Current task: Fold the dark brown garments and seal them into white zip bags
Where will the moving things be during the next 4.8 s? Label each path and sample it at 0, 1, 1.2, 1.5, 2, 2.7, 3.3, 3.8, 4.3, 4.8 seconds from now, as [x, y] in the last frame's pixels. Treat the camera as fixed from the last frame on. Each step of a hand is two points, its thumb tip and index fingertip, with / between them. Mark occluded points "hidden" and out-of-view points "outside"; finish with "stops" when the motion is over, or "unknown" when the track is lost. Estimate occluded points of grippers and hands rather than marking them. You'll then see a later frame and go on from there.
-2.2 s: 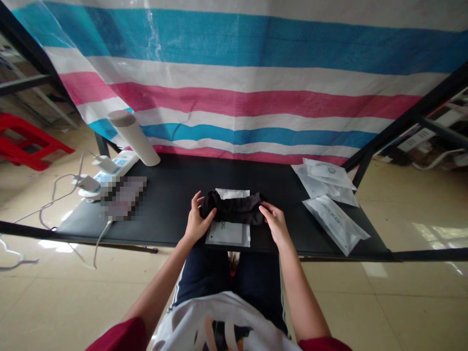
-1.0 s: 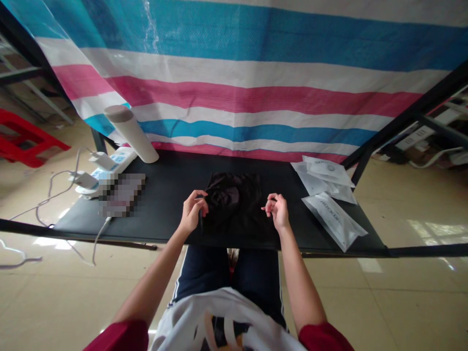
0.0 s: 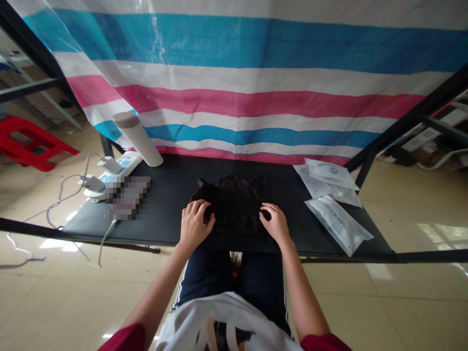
left hand: [212, 215]/[209, 204] [210, 212]/[200, 193] [204, 207]/[191, 190] [203, 207]/[192, 193] [184, 208]/[171, 195] [134, 211]/[95, 203] [134, 211]/[98, 200] [134, 211]/[102, 200] stops

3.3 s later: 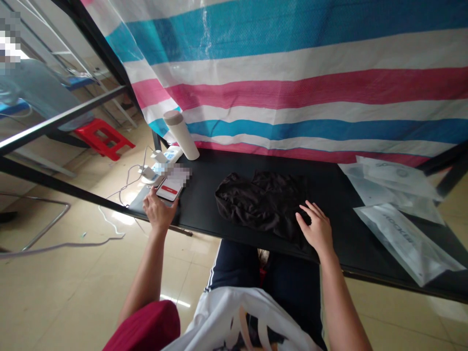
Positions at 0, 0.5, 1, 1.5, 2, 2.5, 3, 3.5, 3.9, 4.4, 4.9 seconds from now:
dark brown garment: [262, 203] [262, 203] [262, 203] [262, 203] [262, 203] [264, 203] [277, 203] [275, 210] [275, 215] [277, 209] [277, 210]
left hand: [177, 198]/[152, 186] [177, 198]/[155, 186] [177, 199]/[156, 186] [177, 198]/[156, 187] [178, 198]/[156, 188] [230, 193]/[227, 192] [276, 211]/[278, 200] [256, 246]/[259, 218] [242, 230]/[246, 224] [253, 198]/[248, 193] [254, 204]/[253, 200]
right hand: [298, 214]/[299, 206] [298, 214]/[299, 206] [298, 214]/[298, 206] [298, 215]/[299, 206] [298, 214]/[298, 206] [298, 214]/[299, 206] [298, 214]/[299, 206] [293, 247]/[294, 228] [314, 252]/[307, 251] [306, 215]/[312, 210] [302, 212]/[302, 206]

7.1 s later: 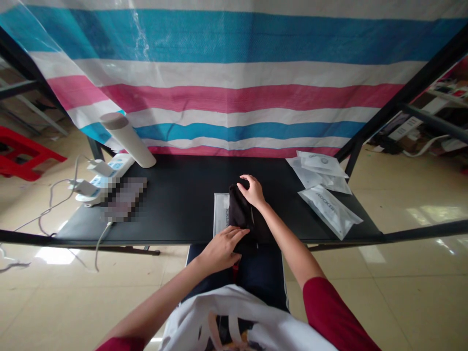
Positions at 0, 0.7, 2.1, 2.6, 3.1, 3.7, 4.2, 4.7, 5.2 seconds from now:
dark brown garment: [247, 214] [240, 199] [247, 213] [248, 218] [250, 207] [248, 203] [237, 206] stops
white zip bag: [222, 214] [222, 214] [211, 215] [208, 203] [210, 201] [212, 198] [223, 190] [222, 186] [222, 191]
left hand: [236, 253]/[251, 231] [241, 202]/[234, 190] [229, 229]/[228, 217] [225, 213]/[222, 200] [220, 214]/[219, 211] [221, 209]/[224, 209] [224, 200]/[227, 200] [227, 197]/[231, 196] [230, 204]/[233, 203]
right hand: [240, 185]/[240, 179] [244, 221]/[240, 207] [252, 215]/[248, 204] [253, 222]/[247, 209] [254, 211]/[257, 198] [250, 206]/[251, 203] [239, 210]/[234, 199] [234, 208]/[229, 194] [237, 197]/[239, 193]

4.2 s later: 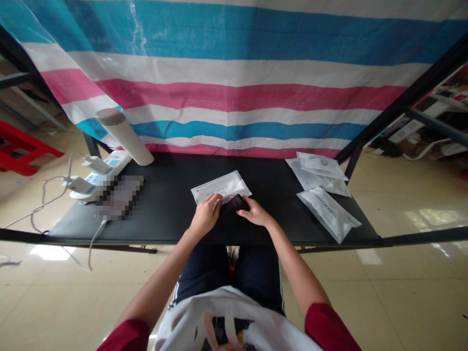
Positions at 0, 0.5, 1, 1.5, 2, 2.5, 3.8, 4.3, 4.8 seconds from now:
white zip bag: [221, 190] [219, 187] [219, 192] [219, 196] [220, 194] [220, 196] [218, 194] [219, 194] [219, 204]
left hand: [221, 201]/[224, 201] [224, 198]/[228, 197] [227, 205]/[231, 204] [230, 206]/[233, 207] [224, 196]/[225, 199] [230, 201]/[231, 203] [229, 214]/[233, 212] [233, 211]/[238, 211] [236, 223]/[242, 221]
right hand: [236, 212]/[232, 200] [231, 209]/[227, 195] [235, 198]/[236, 194] [237, 200]/[235, 195] [236, 202]/[237, 193] [235, 207]/[232, 207] [234, 208]/[234, 199] [236, 208]/[239, 204] [237, 207]/[242, 208]

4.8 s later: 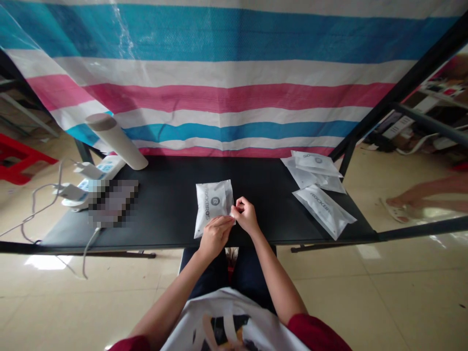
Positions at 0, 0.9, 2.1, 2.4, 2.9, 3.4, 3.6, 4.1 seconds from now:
white zip bag: [214, 206] [218, 237] [188, 203] [161, 172] stops
white zip bag: [324, 211] [324, 211] [324, 211] [324, 211] [324, 211] [308, 212] [266, 214] [224, 227]
left hand: [232, 225]/[238, 223] [235, 265]/[244, 261] [199, 231]/[203, 225] [182, 193]/[177, 189] [181, 194]/[173, 186] [192, 221]/[185, 209] [193, 215]/[189, 206] [218, 194]/[218, 196]
right hand: [232, 208]/[238, 208] [233, 207]/[238, 210] [231, 206]/[236, 210] [231, 206]/[236, 211] [277, 201]/[278, 200] [312, 215]/[316, 208] [272, 222]/[277, 212] [233, 205]/[233, 199]

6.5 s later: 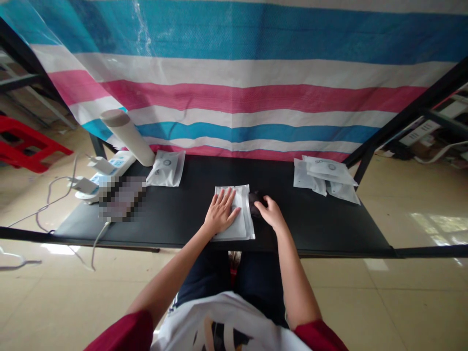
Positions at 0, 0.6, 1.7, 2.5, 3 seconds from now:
dark brown garment: [257, 202] [238, 203] [238, 196] [229, 207] [231, 206]
left hand: [238, 210]/[236, 192] [230, 208]/[221, 186] [211, 206]/[210, 197] [191, 212]/[185, 206] [208, 221]/[199, 199]
right hand: [255, 203]/[257, 202] [255, 198]/[255, 203] [275, 199]/[270, 200] [268, 212]/[266, 209] [264, 225]/[266, 213]

